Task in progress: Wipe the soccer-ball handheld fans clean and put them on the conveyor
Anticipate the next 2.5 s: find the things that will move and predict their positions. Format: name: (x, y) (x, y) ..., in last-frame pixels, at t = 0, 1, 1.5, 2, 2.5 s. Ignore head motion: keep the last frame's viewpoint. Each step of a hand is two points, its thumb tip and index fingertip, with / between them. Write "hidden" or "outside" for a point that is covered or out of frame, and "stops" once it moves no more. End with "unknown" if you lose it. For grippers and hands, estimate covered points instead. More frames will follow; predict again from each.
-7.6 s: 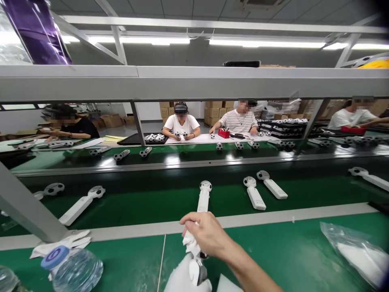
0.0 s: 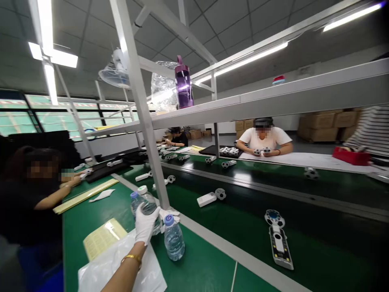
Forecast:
small clear bottle with blue cap: (173, 238) (211, 267) (239, 289) outside outside

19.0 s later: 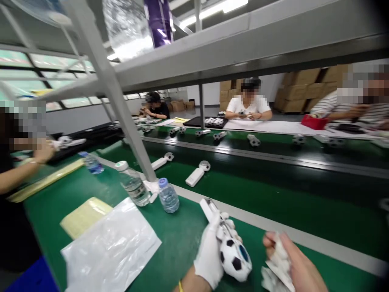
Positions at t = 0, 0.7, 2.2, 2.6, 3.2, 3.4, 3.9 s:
white wiping cloth: (278, 266) (238, 245) (282, 251) (283, 250) (286, 261) (284, 263) (278, 262)
white soccer-ball handheld fan: (224, 237) (224, 235) (261, 199) (267, 201) (238, 203) (235, 208) (235, 193)
left hand: (221, 214)/(230, 215) (220, 217)/(225, 216) (278, 205)/(286, 196) (288, 205)/(293, 201) (249, 208)/(256, 209) (246, 211)/(252, 215) (245, 196)/(252, 199)
right hand: (275, 235)/(265, 235) (237, 222)/(232, 212) (277, 233)/(266, 233) (279, 231)/(269, 231) (281, 232)/(272, 233) (284, 231)/(272, 231) (279, 230)/(266, 231)

